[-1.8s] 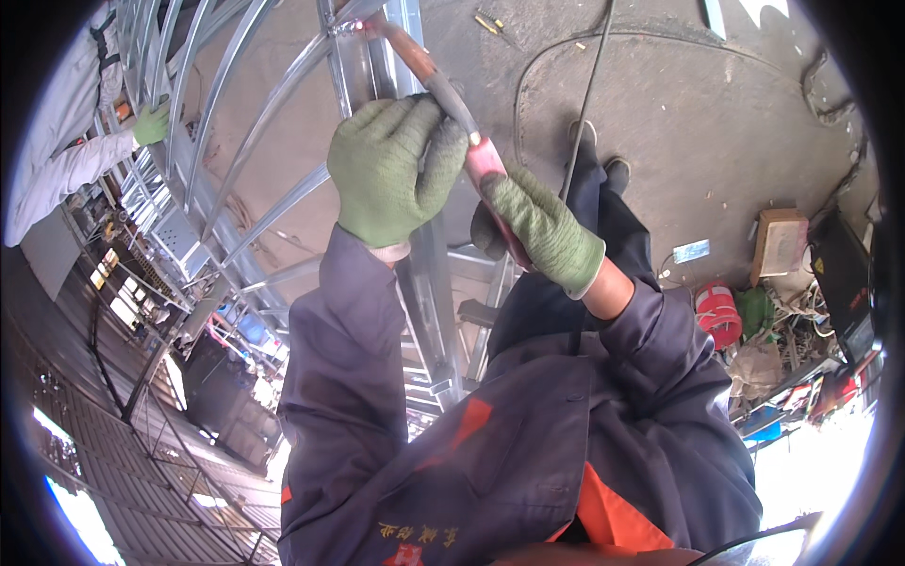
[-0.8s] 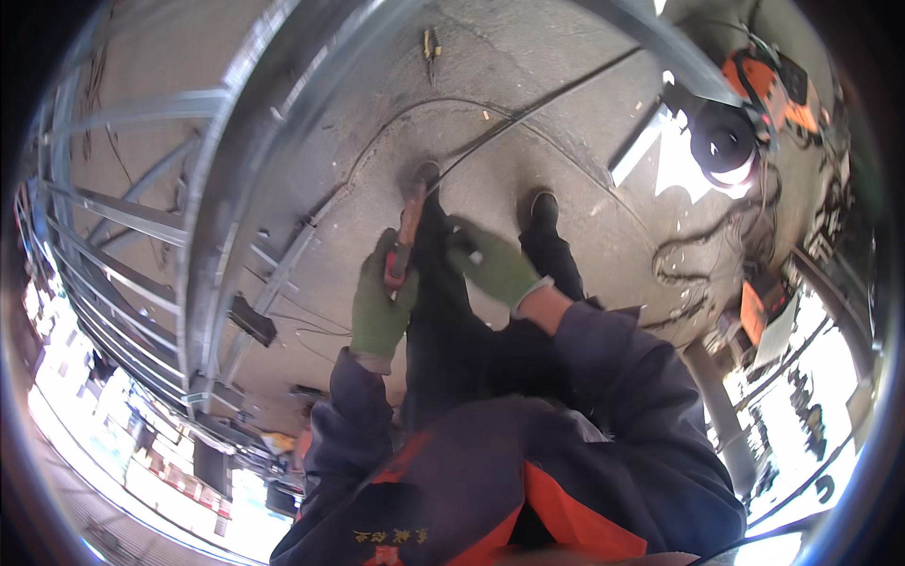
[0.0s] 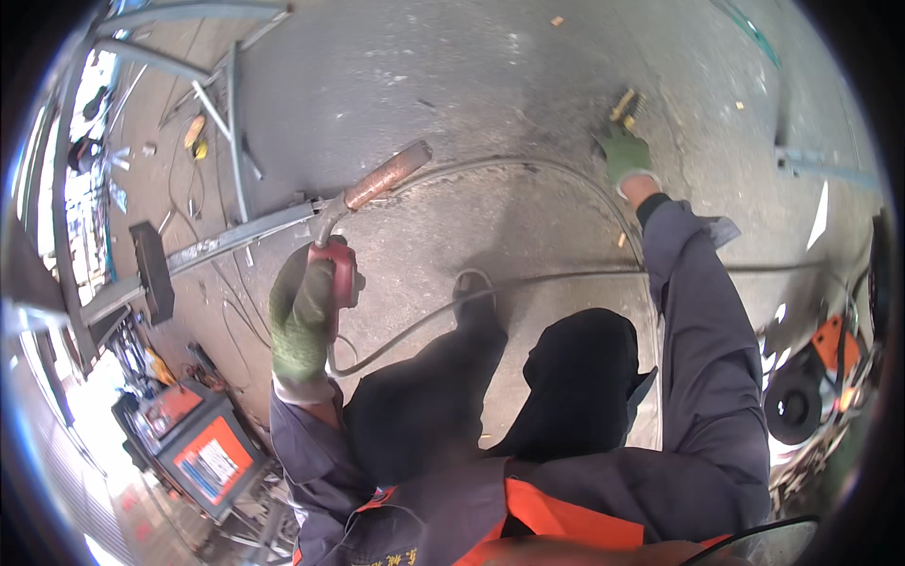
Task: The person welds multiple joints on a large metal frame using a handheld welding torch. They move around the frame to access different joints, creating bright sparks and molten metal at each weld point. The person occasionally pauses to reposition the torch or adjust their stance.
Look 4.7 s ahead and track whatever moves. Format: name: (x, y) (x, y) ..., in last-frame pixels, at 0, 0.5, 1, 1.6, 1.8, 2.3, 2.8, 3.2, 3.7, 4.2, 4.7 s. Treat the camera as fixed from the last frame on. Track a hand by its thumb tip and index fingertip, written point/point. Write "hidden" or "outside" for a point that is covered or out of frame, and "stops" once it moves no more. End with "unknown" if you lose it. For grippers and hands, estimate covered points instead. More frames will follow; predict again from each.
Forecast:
welding torch with red handle: (331, 252) (328, 328) (314, 380) (318, 364) (324, 364) (318, 336) (319, 326) (321, 325) (322, 331) (320, 321) (318, 324)
yellow-handled long-nose pliers: (622, 110) (613, 194) (588, 300) (577, 242) (586, 208) (596, 181) (590, 182) (589, 180) (598, 186) (590, 149) (590, 147)
left hand: (320, 258)/(341, 244) (305, 349)/(353, 321) (289, 404)/(342, 364) (293, 395)/(341, 341) (300, 395)/(347, 344) (304, 364)/(332, 326) (314, 354)/(326, 319) (311, 352)/(328, 317) (313, 358)/(328, 322) (314, 351)/(329, 313) (309, 352)/(328, 316)
right hand: (605, 151)/(600, 136) (601, 157)/(599, 146) (583, 249)/(572, 244) (609, 301)/(590, 236) (640, 276)/(622, 198) (654, 245)/(633, 175) (646, 235)/(629, 186) (644, 237)/(624, 187) (653, 246)/(628, 190) (675, 212)/(636, 135) (673, 209)/(631, 131)

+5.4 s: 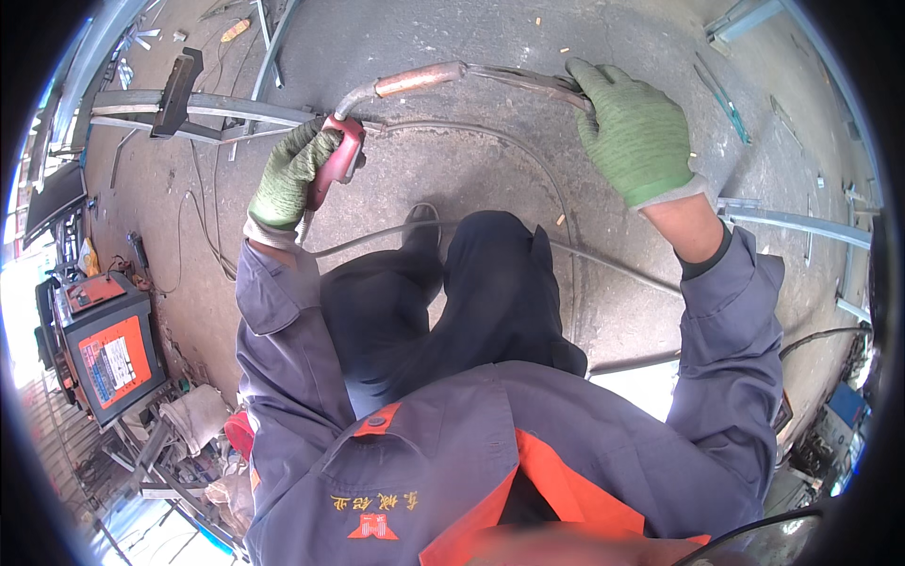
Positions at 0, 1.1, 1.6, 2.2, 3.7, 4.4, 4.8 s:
welding torch with red handle: (344, 125) (357, 132) (359, 133) (360, 132) (363, 141) (364, 129) (377, 136)
yellow-handled long-nose pliers: (554, 86) (538, 138) (532, 140) (553, 97) (548, 132) (565, 106) (552, 107)
left hand: (329, 136)/(348, 128) (343, 136)/(364, 141) (340, 131)/(374, 144) (343, 133)/(373, 143) (344, 138)/(371, 153) (348, 138)/(365, 138) (366, 141)/(379, 145)
right hand: (586, 105)/(574, 61) (530, 167)/(532, 159) (526, 177)/(527, 157) (582, 119)/(570, 57) (543, 155)/(548, 127) (589, 121)/(585, 79) (582, 121)/(571, 95)

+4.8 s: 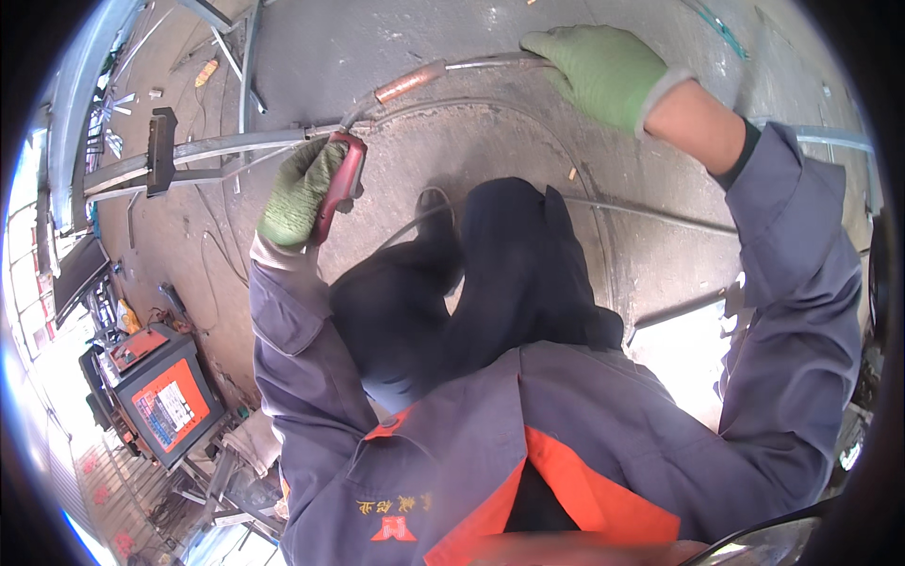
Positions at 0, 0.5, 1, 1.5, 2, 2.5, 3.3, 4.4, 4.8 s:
welding torch with red handle: (346, 139) (342, 115) (352, 122) (357, 119) (362, 143) (356, 157) (335, 177) (354, 185) (390, 156)
yellow-handled long-nose pliers: (516, 59) (495, 69) (523, 98) (534, 60) (528, 113) (481, 173) (477, 235) (513, 263) (494, 205)
left hand: (334, 147)/(353, 147) (328, 122)/(352, 126) (328, 126)/(359, 129) (345, 128)/(358, 123) (359, 140)/(375, 148) (349, 147)/(367, 172) (330, 169)/(351, 188) (350, 185)/(362, 182) (389, 166)/(386, 151)
right hand: (552, 65)/(533, 42) (479, 97)/(483, 89) (512, 114)/(516, 82) (552, 78)/(549, 44) (541, 128)/(536, 109) (488, 208)/(490, 190) (523, 297)/(483, 290) (558, 337)/(526, 319) (544, 266)/(484, 233)

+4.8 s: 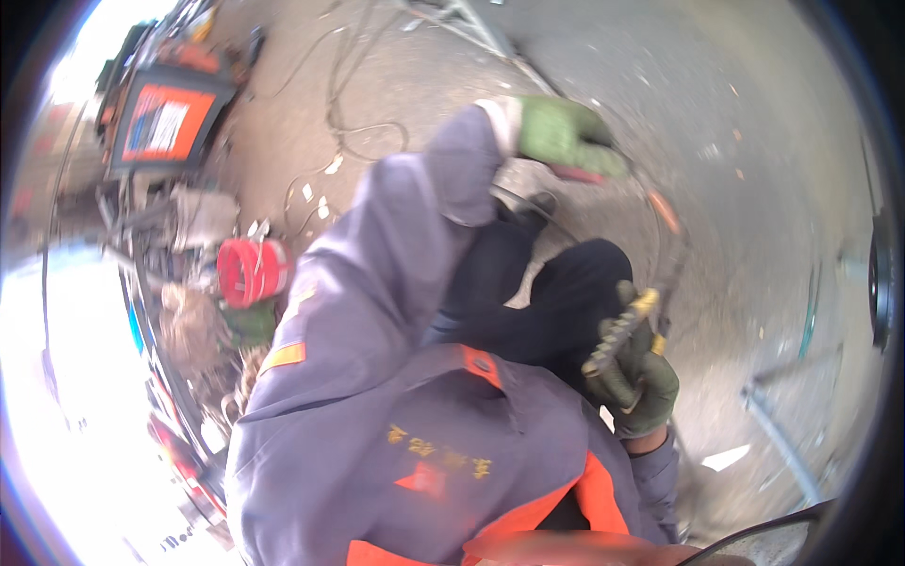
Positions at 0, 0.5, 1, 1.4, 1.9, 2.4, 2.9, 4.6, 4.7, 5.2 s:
welding torch with red handle: (611, 170) (497, 101) (580, 62) (579, 64) (599, 99) (598, 115) (595, 101) (599, 86) (614, 89) (624, 114)
yellow-handled long-nose pliers: (656, 290) (589, 356) (692, 211) (716, 177) (734, 192) (717, 230) (701, 230) (720, 226) (802, 229) (722, 212)
left hand: (610, 177)/(607, 160) (617, 108)/(606, 89) (562, 64)/(541, 57) (566, 65)/(548, 58) (603, 109)/(575, 89) (596, 127)/(577, 106) (599, 97)/(595, 119) (603, 91)/(580, 100) (614, 91)/(574, 77) (628, 124)/(589, 112)
right hand: (652, 359)/(620, 292) (596, 392)/(580, 347) (672, 235)/(683, 209) (717, 200)/(727, 157) (744, 204)/(729, 152) (707, 245)/(703, 200) (678, 236)/(687, 190) (709, 227)/(714, 202) (761, 215)/(771, 206) (690, 192)/(716, 177)

